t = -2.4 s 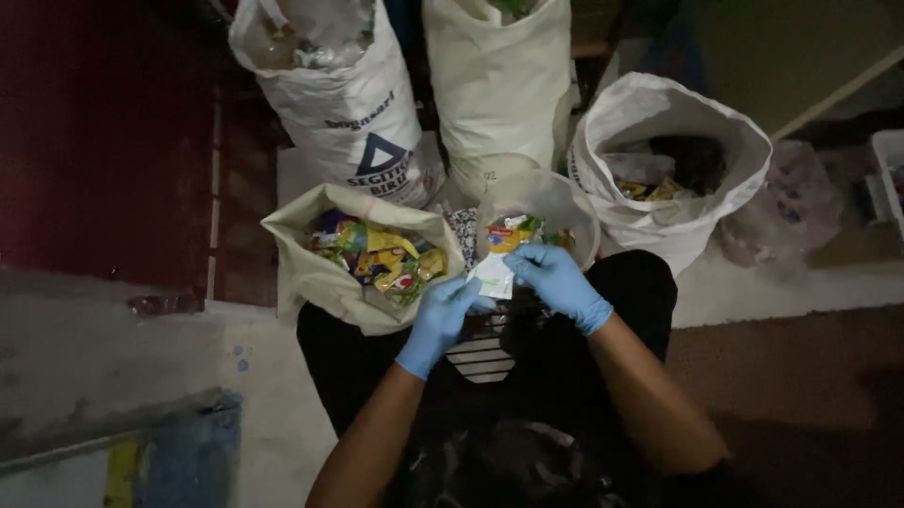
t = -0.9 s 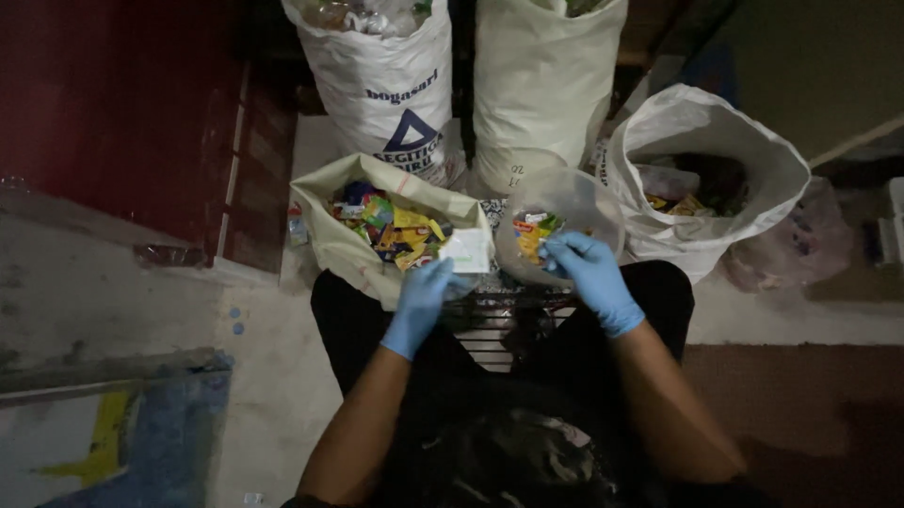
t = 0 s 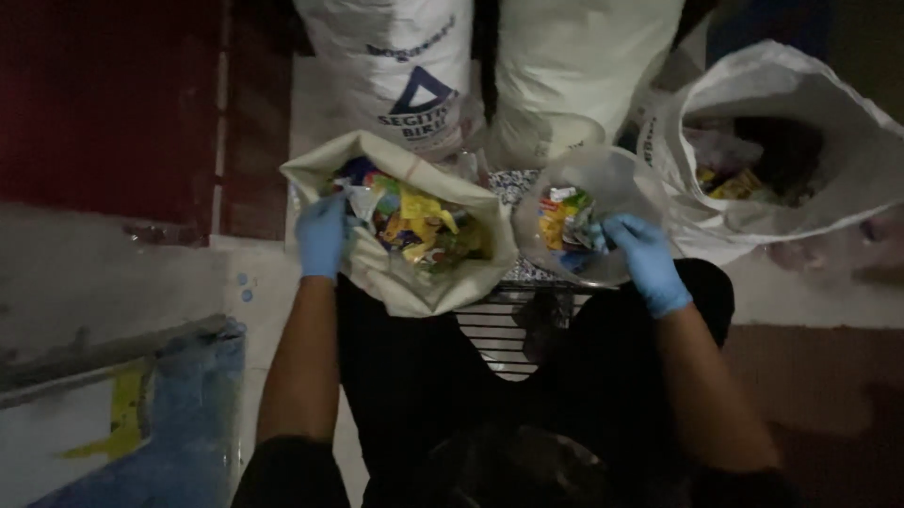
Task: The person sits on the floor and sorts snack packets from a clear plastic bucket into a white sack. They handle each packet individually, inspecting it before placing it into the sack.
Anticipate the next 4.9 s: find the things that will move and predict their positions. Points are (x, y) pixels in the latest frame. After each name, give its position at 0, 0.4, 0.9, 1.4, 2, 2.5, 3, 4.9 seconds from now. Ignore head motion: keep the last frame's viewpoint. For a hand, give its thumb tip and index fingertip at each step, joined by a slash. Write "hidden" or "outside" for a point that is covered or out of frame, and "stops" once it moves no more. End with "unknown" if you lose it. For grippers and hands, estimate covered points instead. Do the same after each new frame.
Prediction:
small white sachet: (359, 202) (368, 168) hidden hidden hidden hidden hidden hidden
narrow white yogurt wrapper: hidden hidden hidden (566, 247) (521, 292) (551, 309) (546, 312) (356, 199)
left hand: (339, 196)/(345, 208) (370, 221)/(360, 223) (435, 255)/(438, 248) (586, 264)/(573, 246) (510, 303)/(508, 288) (537, 370)/(540, 361) (534, 377)/(541, 370) (379, 208)/(374, 197)
right hand: (602, 223)/(596, 232) (579, 230)/(590, 235) (580, 208)/(570, 227) (574, 285)/(562, 282) (560, 293)/(547, 287) (561, 267)/(544, 252) (551, 264)/(538, 242) unknown

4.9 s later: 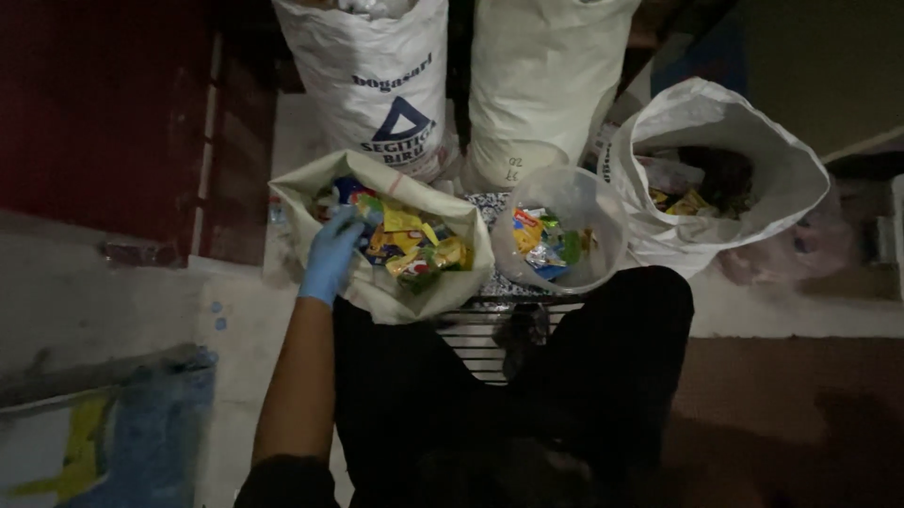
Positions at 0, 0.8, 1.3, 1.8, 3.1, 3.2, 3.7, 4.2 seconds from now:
small silver foil wrapper: hidden hidden hidden (538, 239) (478, 294) stops
left hand: (365, 222)/(360, 213) (426, 288)/(429, 270) (457, 276)/(464, 265) (516, 265)/(510, 243) (486, 312)/(475, 278) (483, 310)/(473, 284) (465, 288)/(455, 280) (460, 285)/(451, 277)

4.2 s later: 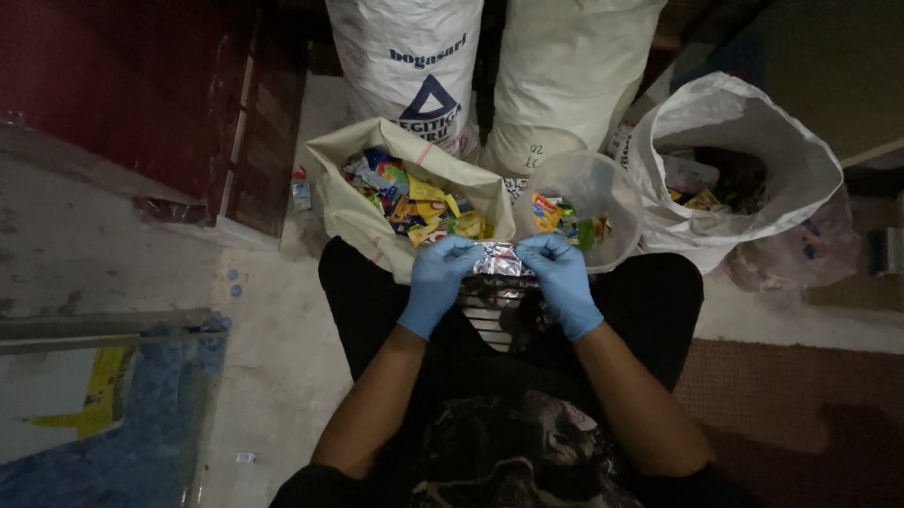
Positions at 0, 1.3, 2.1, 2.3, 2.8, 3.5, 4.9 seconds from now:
green Teh Tarik packet: hidden hidden (587, 207) (592, 212) (554, 264) (550, 240) (514, 269)
left hand: (486, 251)/(477, 244) (374, 193)/(363, 166) (483, 246)/(482, 217) (522, 257)/(520, 226) (529, 258)/(518, 246) (534, 275)/(533, 268) (547, 283)/(520, 228)
right hand: (517, 249)/(521, 243) (591, 211)/(592, 212) (600, 218)/(599, 227) (597, 228)/(597, 232) (567, 263)/(569, 244) (557, 227)/(552, 226) (518, 263)/(510, 261)

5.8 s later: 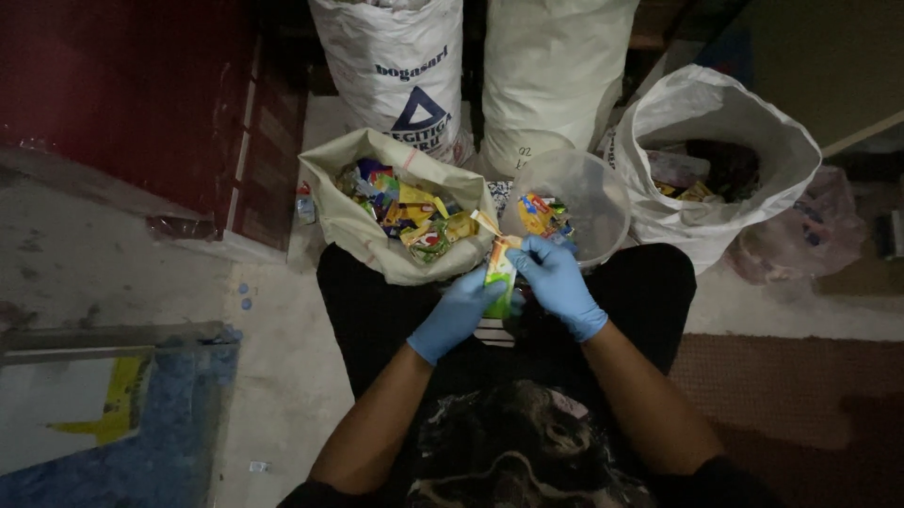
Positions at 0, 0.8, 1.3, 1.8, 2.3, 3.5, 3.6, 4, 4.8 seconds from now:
green Teh Tarik packet: (500, 274) (486, 283) (500, 271) (488, 272) (476, 287) (355, 171) stops
yellow snack packet: (534, 214) (534, 214) (534, 214) (534, 214) (534, 214) (534, 214) (526, 202) (569, 167) (510, 256)
left hand: (526, 283)/(517, 263) (478, 271)/(494, 260) (506, 287)/(500, 234) (479, 273)/(496, 271) (469, 276)/(467, 270) (424, 243)/(398, 203) (424, 245)/(397, 204) (471, 250)/(448, 200) (494, 258)/(493, 243)
right hand: (508, 252)/(512, 258) (506, 276)/(509, 263) (500, 280)/(509, 276) (492, 286)/(493, 265) (490, 286)/(492, 284) (549, 207)/(548, 210) (550, 202)/(548, 204) (589, 189)/(591, 196) (524, 260)/(525, 248)

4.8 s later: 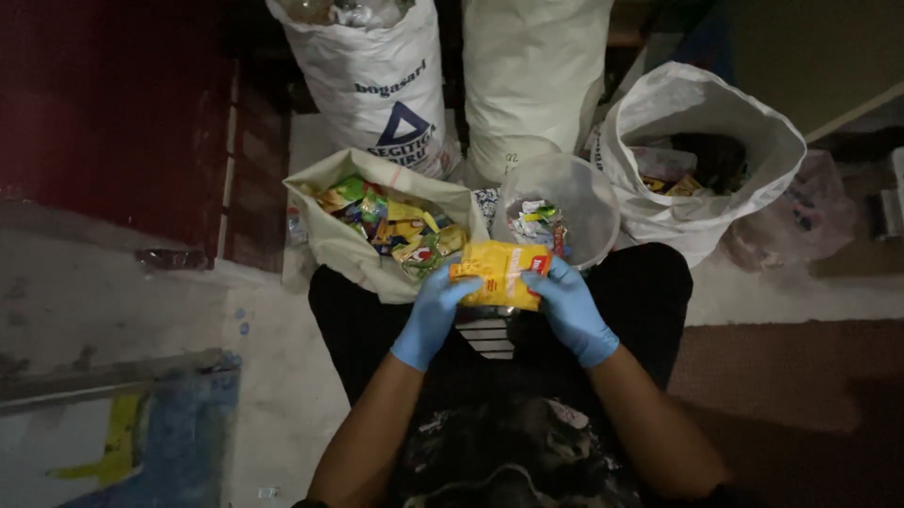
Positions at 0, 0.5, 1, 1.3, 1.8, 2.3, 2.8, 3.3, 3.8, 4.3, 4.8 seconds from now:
yellow snack packet: (501, 274) (496, 309) (498, 316) (495, 303) (486, 311) (497, 307) (490, 296) (431, 257) (452, 238) (446, 232) (446, 232)
left hand: (486, 275)/(485, 258) (485, 311)/(475, 293) (491, 320)/(488, 285) (495, 292)/(485, 277) (483, 303)/(489, 309) (488, 305)/(490, 284) (474, 307)/(489, 301) (430, 268)/(422, 260) (443, 241)/(441, 240) (431, 239)/(435, 226) (448, 256)/(453, 228)
right hand: (516, 274)/(517, 262) (532, 299)/(517, 285) (514, 310)/(512, 282) (494, 301)/(503, 252) (490, 319)/(484, 289) (496, 302)/(501, 290) (492, 305)/(494, 298) (507, 285)/(502, 273) (530, 265)/(527, 257) (536, 235)/(545, 230) (518, 247)/(519, 238)

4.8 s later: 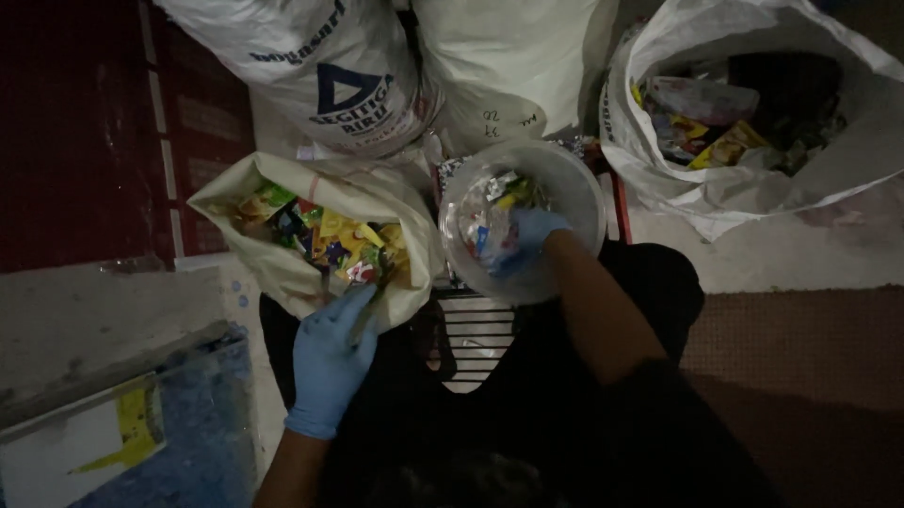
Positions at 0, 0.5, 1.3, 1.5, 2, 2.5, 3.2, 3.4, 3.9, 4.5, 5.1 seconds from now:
silver and blue foil pouch: (499, 237) (519, 217) (513, 218) (529, 203) (521, 246) (503, 290) (499, 267) (462, 345) (421, 433) (409, 400) (395, 375)
left hand: (371, 321)/(374, 287) (396, 324)/(389, 299) (406, 349)/(404, 321) (417, 347)/(408, 313) (457, 327)/(441, 276) (470, 283)/(468, 279) (494, 294)/(475, 249) (454, 343)/(451, 333) (362, 463)/(392, 462) (397, 412)/(397, 382) (359, 381)/(358, 354)
right hand: (496, 246)/(503, 225) (522, 203)/(538, 164) (535, 219)/(540, 208) (556, 223)/(554, 212) (534, 272)/(542, 256) (559, 291)/(565, 301) (531, 285)/(531, 273) (477, 330)/(479, 311) (464, 386)/(442, 350) (431, 396)/(417, 333) (430, 380)/(420, 360)

